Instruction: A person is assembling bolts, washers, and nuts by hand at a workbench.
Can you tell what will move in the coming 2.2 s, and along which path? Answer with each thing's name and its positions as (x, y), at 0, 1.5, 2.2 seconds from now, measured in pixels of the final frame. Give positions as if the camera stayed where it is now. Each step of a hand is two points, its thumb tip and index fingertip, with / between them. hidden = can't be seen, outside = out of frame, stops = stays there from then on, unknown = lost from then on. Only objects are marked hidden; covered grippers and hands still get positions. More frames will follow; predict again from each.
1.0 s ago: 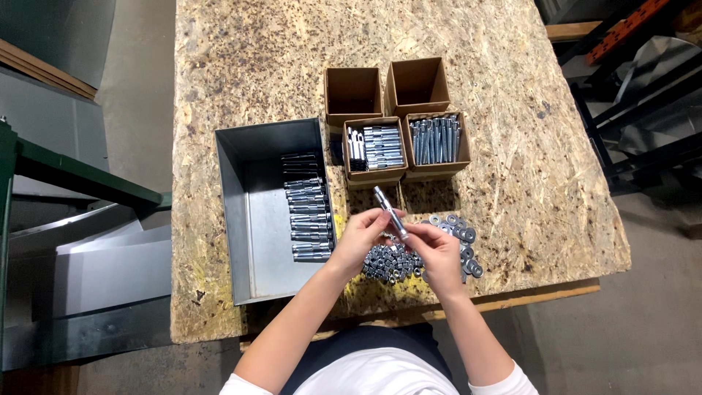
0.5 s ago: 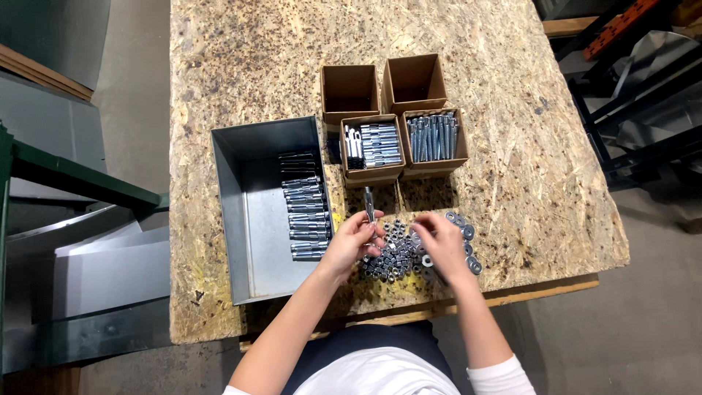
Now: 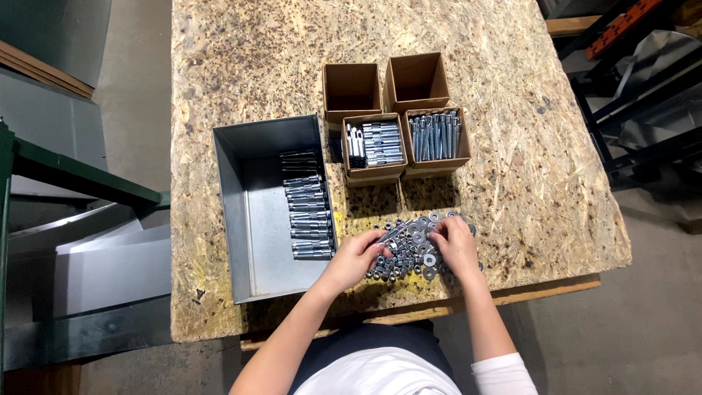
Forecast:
silver bolt with sleeve: (392, 233) (366, 217) (370, 219)
left hand: (381, 246)/(390, 234) (358, 232)/(369, 214) (358, 236)/(369, 218)
right hand: (430, 237)/(438, 232) (387, 231)/(386, 219) (398, 214)/(394, 203)

